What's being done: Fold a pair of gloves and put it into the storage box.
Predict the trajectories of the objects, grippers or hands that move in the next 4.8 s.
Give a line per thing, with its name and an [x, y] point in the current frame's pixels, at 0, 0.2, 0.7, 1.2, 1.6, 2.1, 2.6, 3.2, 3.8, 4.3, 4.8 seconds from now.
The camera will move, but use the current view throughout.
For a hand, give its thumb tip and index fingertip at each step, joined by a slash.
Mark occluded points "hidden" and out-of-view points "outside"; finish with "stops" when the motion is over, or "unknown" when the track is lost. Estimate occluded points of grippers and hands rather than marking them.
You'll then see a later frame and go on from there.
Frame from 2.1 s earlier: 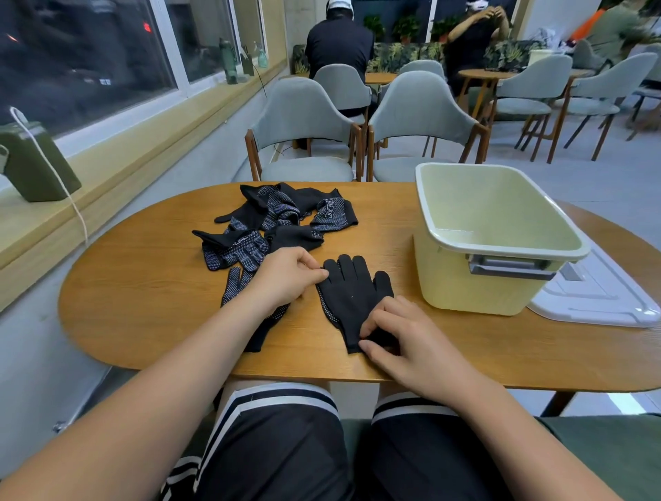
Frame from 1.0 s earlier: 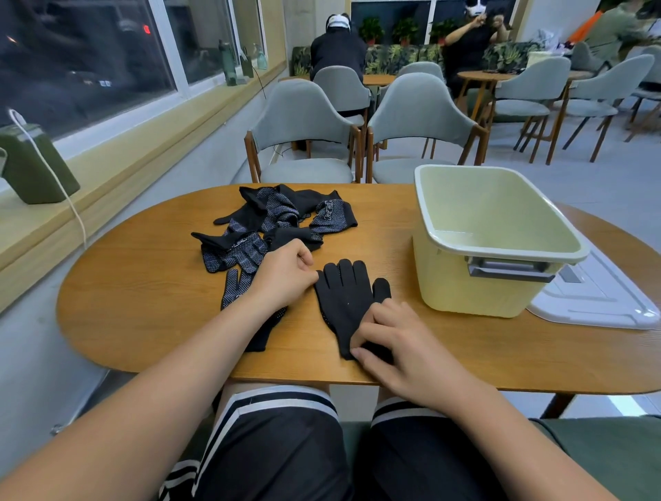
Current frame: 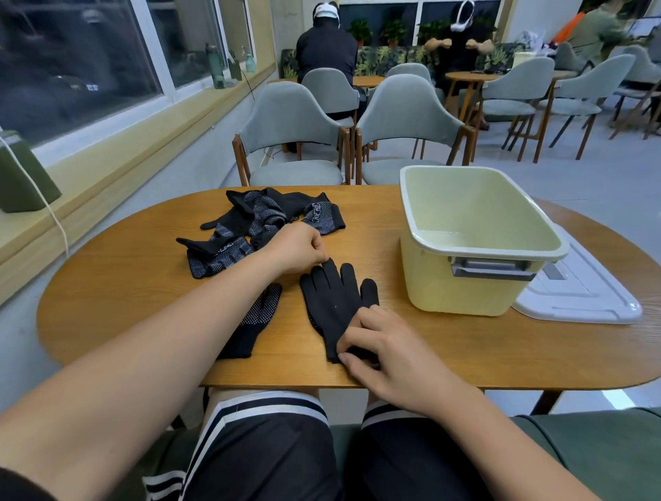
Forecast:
left hand: [323, 255]/[320, 258] [329, 264]/[324, 261] [341, 265]/[336, 259] [323, 285]/[324, 280] [336, 350]/[341, 348] [338, 349]/[345, 337] [330, 333]/[339, 333] [332, 338]/[340, 338] [334, 335]/[335, 328] [333, 325]/[330, 333] [327, 336]/[333, 333]
right hand: [342, 355]/[342, 356] [342, 355]/[342, 356] [341, 354]/[341, 354] [358, 339]/[355, 338] [365, 348]/[359, 343] [357, 355]/[354, 338] [355, 331]/[360, 331] [371, 328]/[355, 328] [355, 339]/[355, 333] [357, 320]/[370, 329] [368, 338]/[358, 331]

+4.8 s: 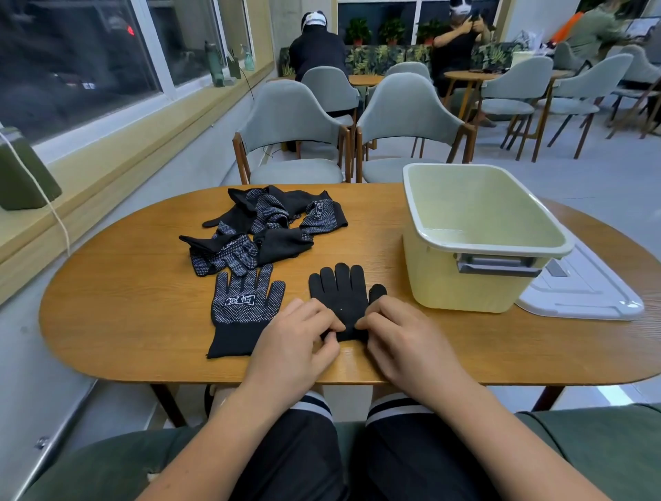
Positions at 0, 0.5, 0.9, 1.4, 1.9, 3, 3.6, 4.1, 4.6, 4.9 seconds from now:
pair of black gloves: [344, 303] [342, 305] [341, 307] [339, 304] [337, 306] [340, 307] [342, 318] [342, 311] [339, 311] [343, 321]
left hand: [333, 333]/[338, 329] [337, 339]/[339, 329] [332, 327]/[331, 332] [333, 329]/[338, 327] [337, 339]/[340, 326] [335, 332]/[335, 328] [332, 341]/[334, 331] [330, 306]/[333, 312] [327, 335]/[334, 320] [329, 343]/[338, 326]
right hand: [373, 334]/[364, 327] [359, 334]/[358, 324] [360, 322]/[367, 328] [366, 323]/[355, 318] [355, 336]/[355, 325] [364, 324]/[354, 322] [354, 339]/[357, 333] [351, 308]/[356, 310] [354, 328]/[348, 321] [361, 340]/[357, 325]

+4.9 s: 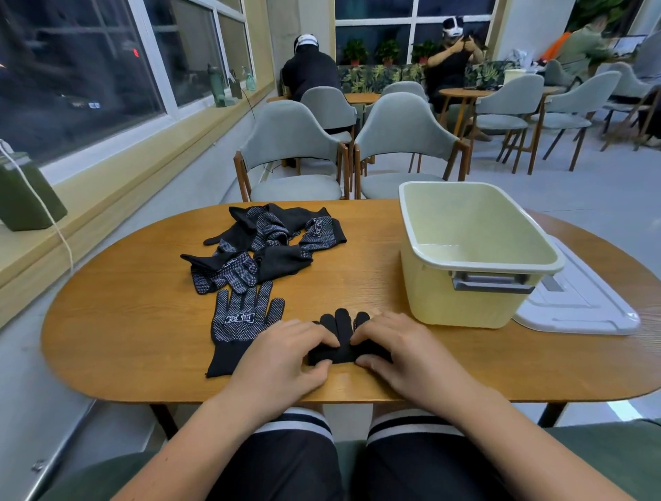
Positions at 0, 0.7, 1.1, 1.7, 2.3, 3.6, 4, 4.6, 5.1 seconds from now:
pair of black gloves: [342, 339] [340, 328] [341, 329] [344, 329] [339, 319] [340, 246] [427, 184] [457, 210] [448, 235]
left hand: [329, 361]/[337, 345] [325, 320]/[329, 319] [331, 343]/[331, 325] [328, 324]/[329, 317] [324, 329]/[328, 306] [330, 256]/[339, 227] [415, 193]/[423, 166] [444, 215]/[451, 205] [427, 238]/[428, 229]
right hand: [360, 359]/[356, 343] [355, 317]/[356, 319] [354, 321]/[363, 323] [365, 325]/[368, 322] [356, 323]/[365, 309] [351, 250]/[353, 233] [437, 188]/[434, 176] [466, 209]/[466, 199] [469, 223]/[477, 221]

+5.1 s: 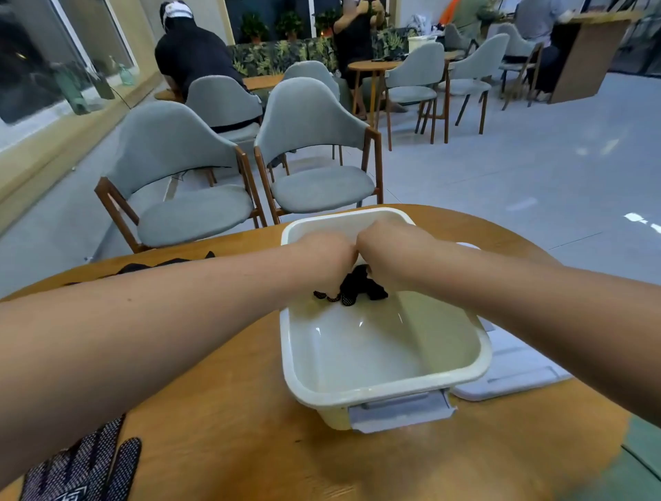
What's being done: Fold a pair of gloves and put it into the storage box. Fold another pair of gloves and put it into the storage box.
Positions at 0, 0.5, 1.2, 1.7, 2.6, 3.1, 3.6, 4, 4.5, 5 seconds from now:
black dotted glove: [77, 475] [77, 475] [77, 475] [77, 475] [139, 499] outside outside stops
black dotted glove: [132, 382] [132, 382] [132, 382] [132, 382] [132, 382] [132, 382] [132, 382] [150, 368] [122, 378] [89, 341]
left hand: [334, 285]/[333, 274] [342, 282]/[334, 281] [277, 243]/[286, 243] [119, 384]/[131, 365] [181, 467]/[193, 434] [232, 448]/[239, 416] [136, 371]/[144, 347] [139, 372]/[142, 336] [101, 372]/[109, 343] [47, 295]/[61, 260]
right hand: [376, 265]/[383, 267] [375, 233]/[377, 242] [322, 245]/[328, 254] [145, 400]/[162, 389] [217, 429]/[218, 406] [241, 415]/[231, 412] [245, 414]/[230, 409] [241, 412]/[232, 411] [234, 416]/[233, 413] [235, 416]/[233, 415]

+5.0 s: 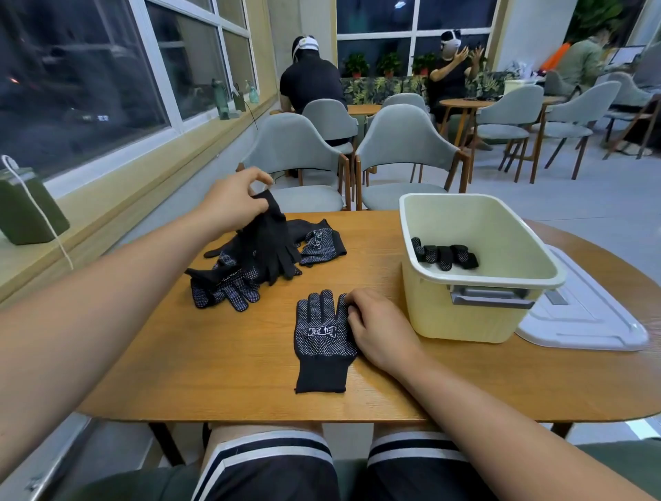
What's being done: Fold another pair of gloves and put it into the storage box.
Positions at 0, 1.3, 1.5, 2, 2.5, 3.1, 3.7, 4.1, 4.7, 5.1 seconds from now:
black dotted glove: [272, 238] [305, 243] [320, 252] [332, 300] [328, 320] [328, 328] [320, 340] [320, 338] [320, 334] [322, 333]
left hand: [262, 201]/[272, 183] [298, 205]/[295, 199] [308, 245]/[310, 239] [317, 332]/[321, 325] [319, 367]/[326, 360] [324, 386]/[328, 366] [296, 318]/[297, 319] [297, 302]/[293, 306] [304, 314]/[299, 307] [301, 307]/[303, 301]
right hand: [352, 308]/[350, 309] [348, 242]/[291, 278] [357, 234]/[301, 266] [355, 249]/[318, 279] [344, 259]/[324, 295] [350, 249]/[327, 276] [337, 340]/[332, 325] [324, 384]/[330, 367] [327, 360]/[333, 361] [321, 381]/[332, 381]

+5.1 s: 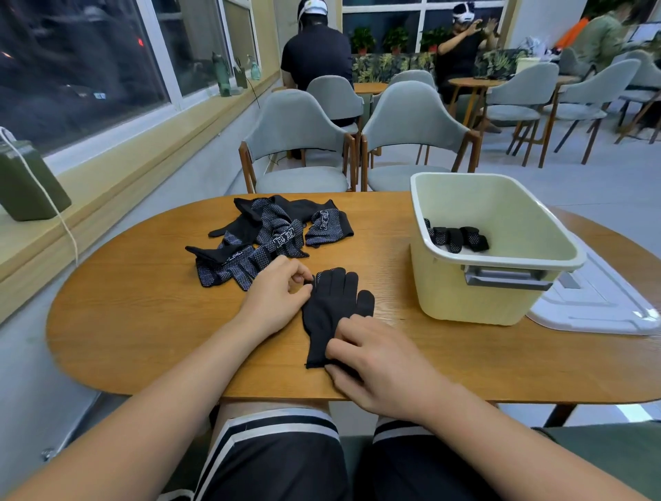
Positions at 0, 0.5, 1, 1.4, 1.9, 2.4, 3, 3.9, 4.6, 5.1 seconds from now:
left hand: [309, 287]/[310, 281] [328, 271]/[327, 266] [320, 267]/[317, 269] [326, 268]/[324, 263] [338, 270]/[333, 265] [336, 270]/[332, 269] [347, 272]/[343, 267] [339, 333]/[347, 309] [330, 355]/[334, 324] [325, 361]/[327, 354]
right hand: [330, 360]/[341, 360] [329, 361]/[339, 359] [329, 361]/[340, 359] [329, 360]/[341, 358] [329, 361]/[342, 358] [329, 361]/[341, 358] [329, 360]/[342, 358] [362, 321]/[361, 314] [358, 332]/[357, 300] [342, 369]/[347, 347]

